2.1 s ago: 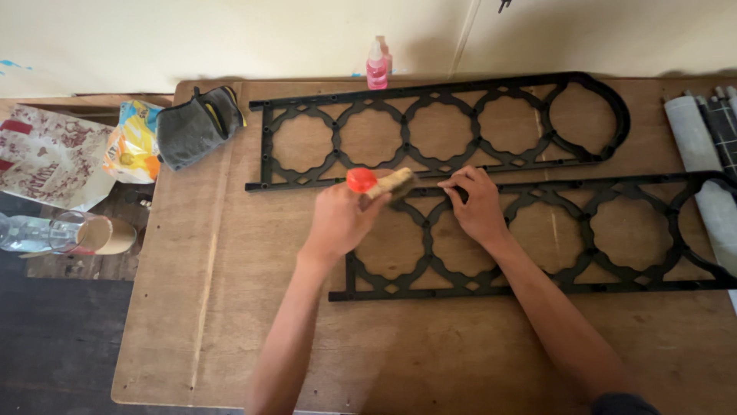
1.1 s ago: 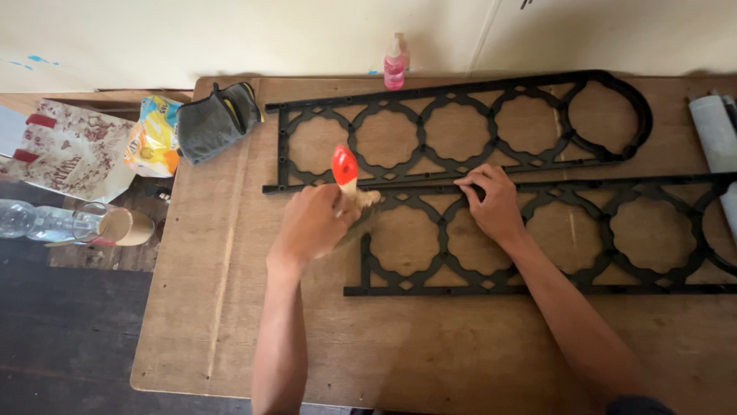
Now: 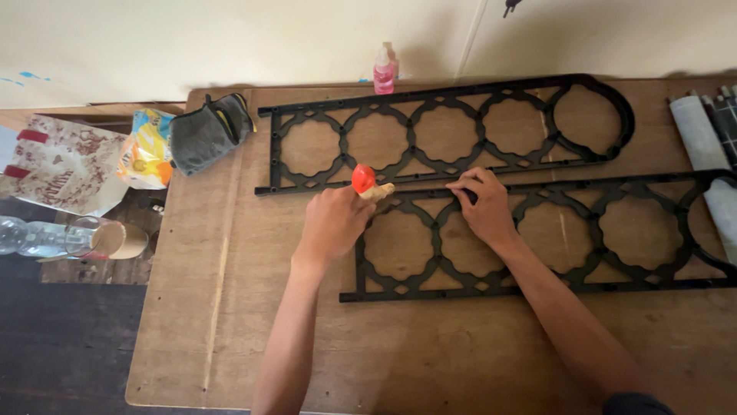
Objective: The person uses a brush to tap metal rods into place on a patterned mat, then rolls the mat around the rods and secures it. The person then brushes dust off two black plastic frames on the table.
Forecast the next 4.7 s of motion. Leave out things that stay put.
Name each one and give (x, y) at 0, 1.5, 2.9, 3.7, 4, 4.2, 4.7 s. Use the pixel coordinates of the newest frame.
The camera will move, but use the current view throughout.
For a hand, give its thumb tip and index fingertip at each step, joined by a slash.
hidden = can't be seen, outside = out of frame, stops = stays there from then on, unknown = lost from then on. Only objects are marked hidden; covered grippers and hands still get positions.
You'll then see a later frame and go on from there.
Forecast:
wooden paintbrush with red-tipped handle: (371, 190) (374, 184) (394, 188) (382, 190) (354, 200) (389, 193) (374, 192)
left hand: (372, 204)/(359, 203) (383, 192)/(377, 178) (408, 201)/(396, 193) (384, 203)/(387, 180) (360, 214)/(345, 217) (394, 206)/(396, 183) (374, 204)/(374, 196)

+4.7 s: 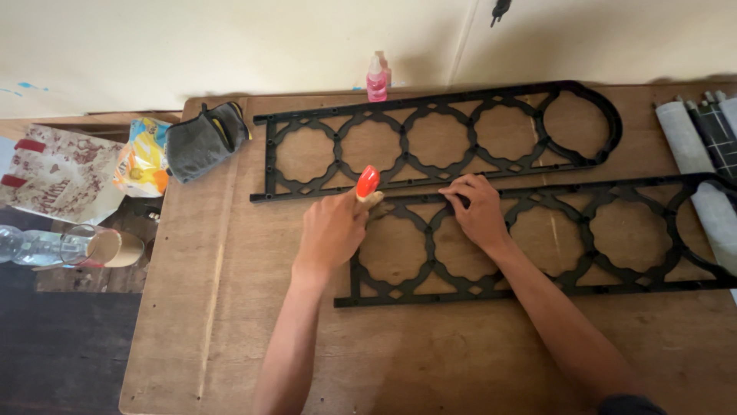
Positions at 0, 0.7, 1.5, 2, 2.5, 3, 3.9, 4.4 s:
wooden paintbrush with red-tipped handle: (367, 197) (371, 193) (381, 191) (345, 189) (368, 191) (365, 191) (371, 187) (390, 206)
black plastic frame with ring pattern: (550, 240) (550, 240) (550, 240) (550, 240) (550, 240) (563, 242) (590, 220) (586, 222)
left hand: (367, 209)/(367, 201) (374, 207)/(369, 198) (389, 203)/(389, 181) (350, 201)/(343, 195) (369, 207)/(360, 202) (369, 204)/(371, 184) (381, 201)/(380, 173) (391, 221)/(400, 204)
right hand: (446, 194)/(445, 190) (446, 195)/(445, 191) (447, 195)/(445, 191) (446, 193)/(446, 189) (448, 194)/(450, 189) (455, 192)/(455, 188) (481, 169)/(487, 155) (440, 191)/(443, 164)

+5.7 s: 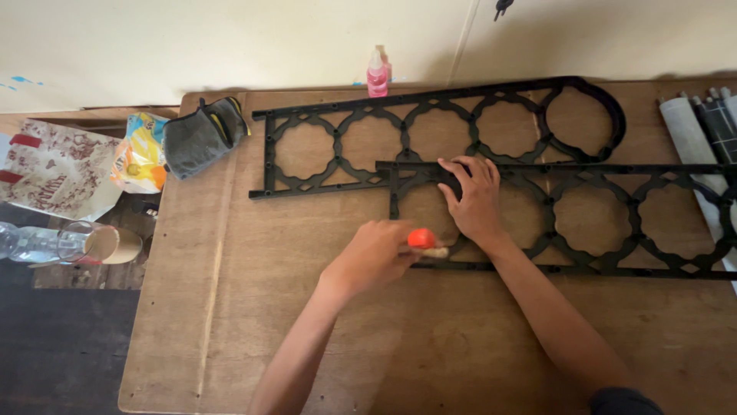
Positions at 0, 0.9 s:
wooden paintbrush with red-tipped handle: (426, 247) (385, 232)
left hand: (416, 254)/(434, 242) (379, 246)/(373, 242)

